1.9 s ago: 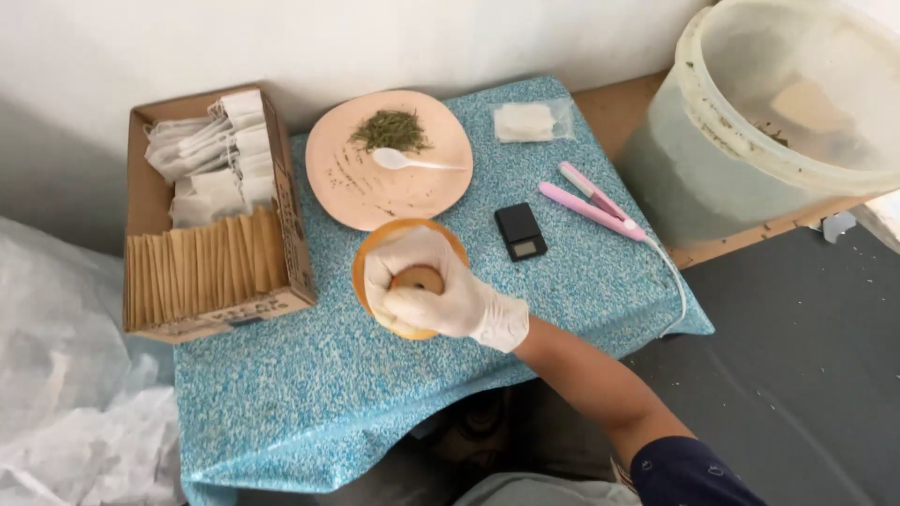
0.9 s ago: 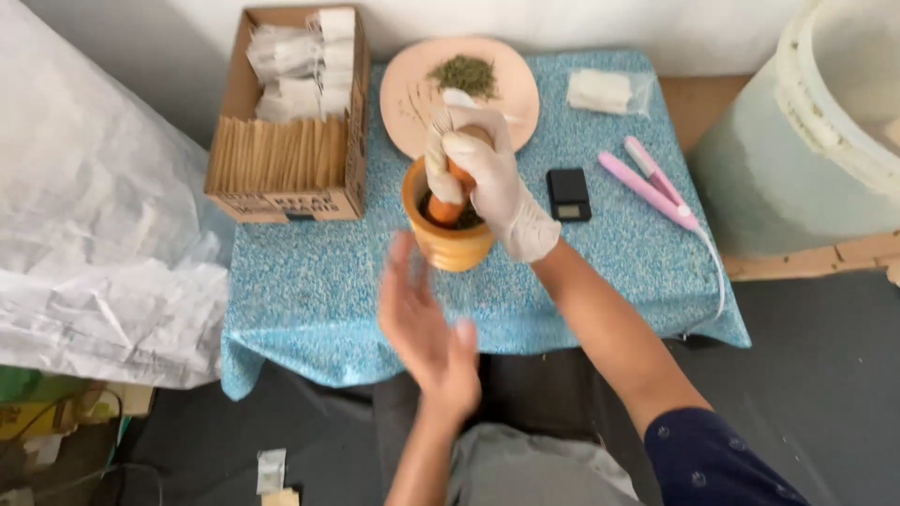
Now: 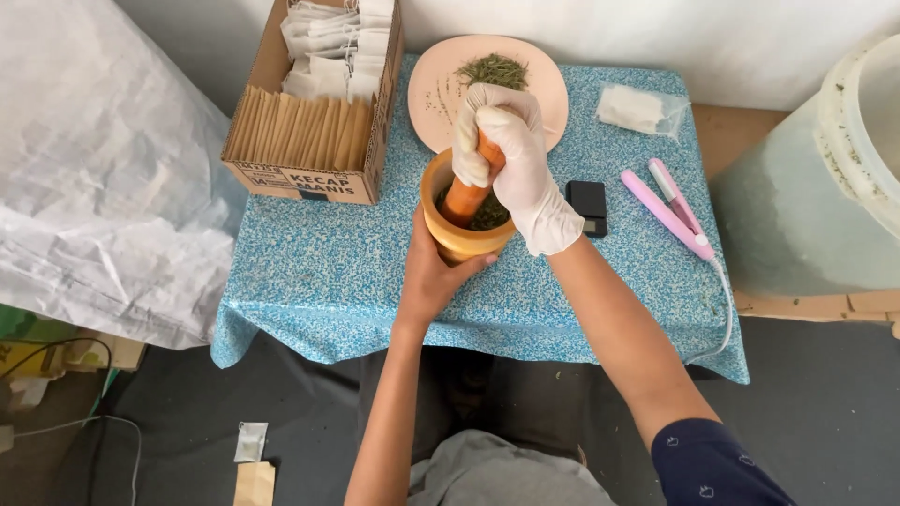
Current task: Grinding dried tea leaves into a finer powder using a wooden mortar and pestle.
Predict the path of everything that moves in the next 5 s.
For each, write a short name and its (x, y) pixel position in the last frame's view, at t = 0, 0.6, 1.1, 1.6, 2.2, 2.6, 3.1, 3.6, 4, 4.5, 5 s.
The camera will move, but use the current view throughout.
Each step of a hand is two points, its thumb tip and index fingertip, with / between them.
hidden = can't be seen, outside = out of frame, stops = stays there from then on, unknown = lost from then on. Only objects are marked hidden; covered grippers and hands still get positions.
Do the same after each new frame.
wooden pestle: (477, 171) (507, 122) (497, 108) (474, 110) (499, 131) (527, 115) (494, 110) (486, 95) (500, 82) (476, 80) (456, 70)
wooden mortar: (470, 205) (482, 208) (475, 191) (475, 191) (475, 191) (475, 191) (475, 191) (475, 191) (475, 191) (475, 191) (470, 182)
left hand: (496, 254)/(442, 185) (505, 260)/(442, 186) (513, 345)/(454, 312) (481, 325)/(458, 306) (473, 328)/(452, 306) (476, 327)/(450, 302) (477, 335)/(451, 310) (561, 407)/(568, 382) (616, 378)/(615, 381) (458, 270)/(355, 173) (489, 204)/(447, 140)
right hand: (471, 117)/(471, 149) (494, 84)/(496, 131) (490, 100)/(494, 119) (455, 80)/(461, 116) (493, 98)/(502, 117) (530, 94)/(537, 111) (477, 91)/(486, 122) (486, 91)/(491, 108) (506, 77)/(520, 97) (475, 77)/(494, 107) (461, 54)/(492, 109)

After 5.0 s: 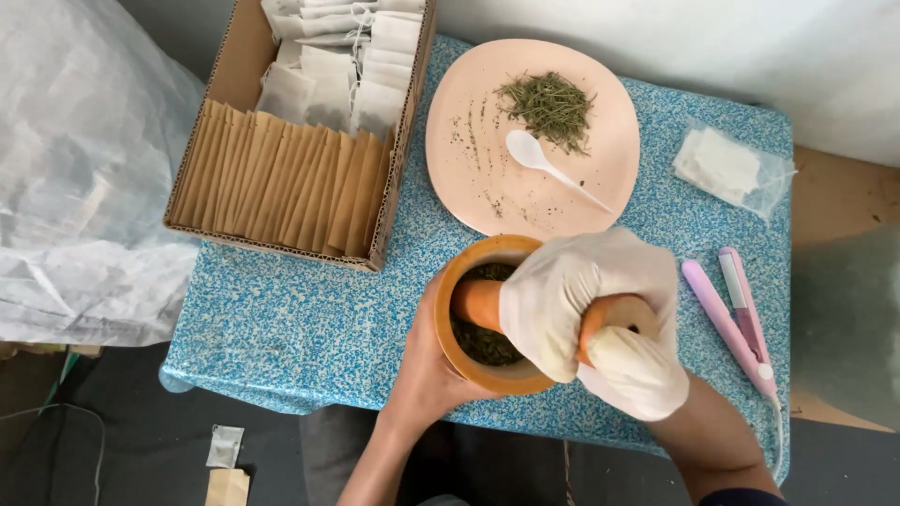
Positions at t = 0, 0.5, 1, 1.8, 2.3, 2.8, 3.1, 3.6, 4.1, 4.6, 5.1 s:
wooden pestle: (541, 313) (551, 334) (626, 346) (615, 330) (588, 320) (645, 339) (599, 344) (585, 319) (552, 311) (604, 323) (624, 343)
left hand: (534, 374)/(485, 255) (532, 381)/(472, 261) (536, 378)/(490, 256) (536, 375)/(470, 260) (536, 374)/(473, 260) (539, 372)/(479, 256) (533, 380)/(469, 266) (534, 379)/(467, 265) (535, 378)/(469, 264) (535, 380)/(472, 266) (538, 374)/(477, 260)
right hand: (568, 333)/(597, 390) (592, 351)/(600, 394) (586, 341)/(595, 371) (607, 341)/(621, 386) (724, 357)/(598, 349) (646, 370)/(635, 358) (730, 389)/(726, 382) (603, 327)/(600, 350) (581, 352)/(575, 373) (601, 344)/(591, 373) (626, 312)/(609, 356)

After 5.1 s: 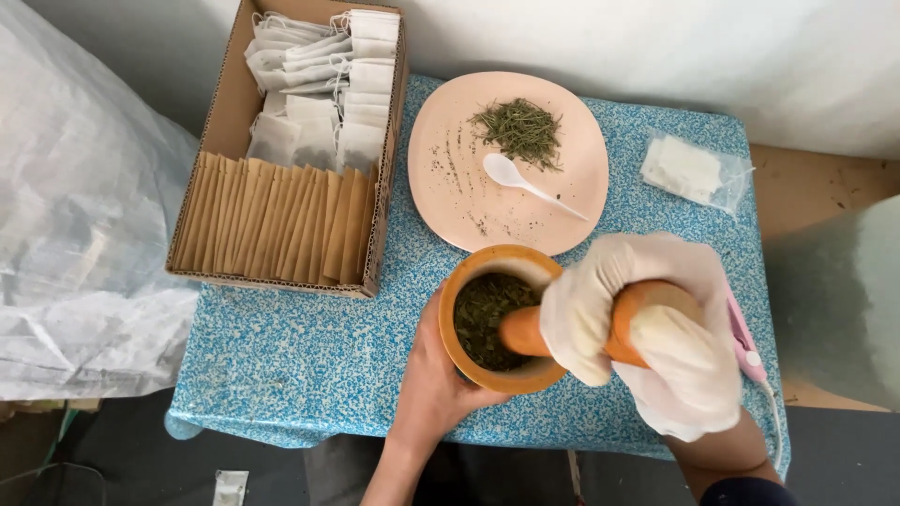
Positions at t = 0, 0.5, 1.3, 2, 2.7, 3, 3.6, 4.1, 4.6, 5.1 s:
wooden pestle: (584, 327) (549, 301) (564, 279) (528, 297) (509, 311) (520, 316) (513, 308) (531, 320) (559, 294) (538, 305)
right hand: (580, 299)/(575, 343) (546, 276)/(537, 307) (510, 269)/(569, 212) (489, 305)/(512, 256) (474, 317)/(477, 287) (482, 329)/(491, 260) (478, 351)/(478, 243) (498, 340)/(499, 260) (520, 300)/(520, 226) (493, 309)/(496, 234)

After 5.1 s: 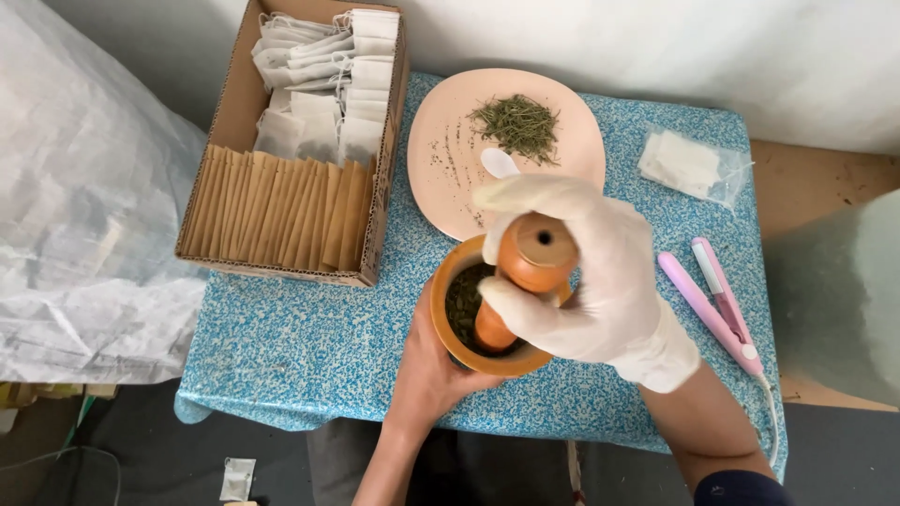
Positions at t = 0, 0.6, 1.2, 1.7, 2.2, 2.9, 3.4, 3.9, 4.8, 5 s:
wooden pestle: (519, 282) (517, 275) (529, 274) (537, 285) (531, 280) (549, 306) (532, 295) (522, 301) (557, 288) (524, 290)
left hand: (521, 369)/(452, 265) (522, 369)/(455, 264) (521, 371)/(453, 265) (523, 362)/(469, 255) (521, 363)/(460, 259) (466, 290)/(454, 203) (460, 267)/(487, 211) (424, 240)/(508, 243) (449, 231)/(520, 246) (447, 227)/(519, 243)
right hand: (477, 286)/(480, 214) (472, 309)/(488, 244) (502, 280)/(498, 243) (507, 280)/(502, 251) (510, 261)/(507, 230) (596, 270)/(574, 318) (572, 293)/(569, 320) (542, 317)/(549, 338) (577, 275)/(576, 338) (530, 304)/(545, 346)

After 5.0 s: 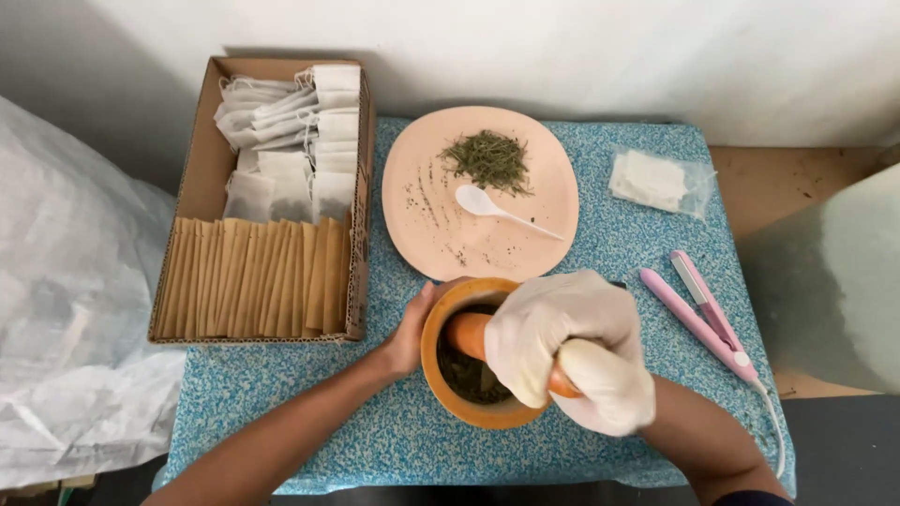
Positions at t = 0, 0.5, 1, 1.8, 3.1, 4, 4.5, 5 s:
wooden pestle: (516, 353) (520, 339) (499, 370) (506, 354) (510, 361) (533, 361) (528, 359) (531, 350)
wooden mortar: (489, 353) (491, 350) (487, 348) (493, 345) (492, 347) (497, 350) (500, 338) (490, 347)
left hand: (429, 273)/(502, 278) (428, 284)/(499, 285) (431, 293)/(501, 284) (421, 292)/(503, 289) (439, 289)/(504, 288) (441, 290)/(501, 290) (459, 293)/(504, 289) (452, 291)/(499, 286)
right hand: (524, 368)/(545, 410) (514, 343)/(532, 379) (508, 384)/(510, 431) (517, 362)/(518, 417) (513, 374)/(526, 423) (525, 378)/(541, 432) (532, 395)/(534, 418) (516, 407)/(483, 425)

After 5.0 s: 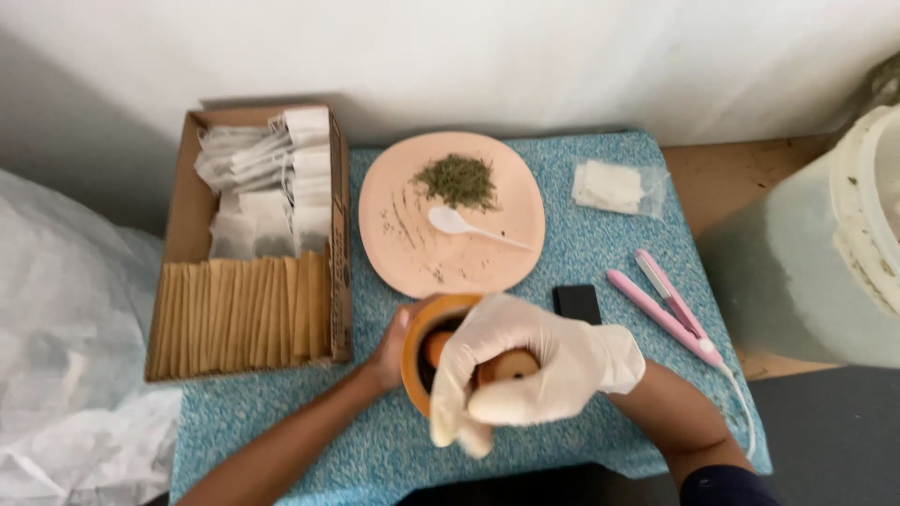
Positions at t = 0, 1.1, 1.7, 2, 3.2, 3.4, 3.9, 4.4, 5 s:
wooden pestle: (474, 360) (554, 379) (453, 356) (445, 351) (460, 332) (456, 323) (475, 343) stops
wooden mortar: (461, 358) (466, 356) (470, 354) (470, 358) (453, 349) (446, 335) (447, 337) (442, 340) (445, 328)
left hand: (424, 310)/(470, 301) (439, 318)/(458, 310) (437, 305)/(484, 303) (435, 303)/(486, 310) (381, 320)/(444, 303) (375, 317)/(428, 296) (365, 306)/(422, 281) (370, 306)/(446, 289) (367, 314)/(429, 283)
right hand: (462, 410)/(437, 428) (613, 429)/(593, 462) (436, 355)/(463, 399) (436, 348)/(455, 385) (465, 345)/(482, 383) (463, 328)/(470, 363) (473, 345)/(483, 385) (480, 347)/(485, 380) (475, 342)/(495, 380)

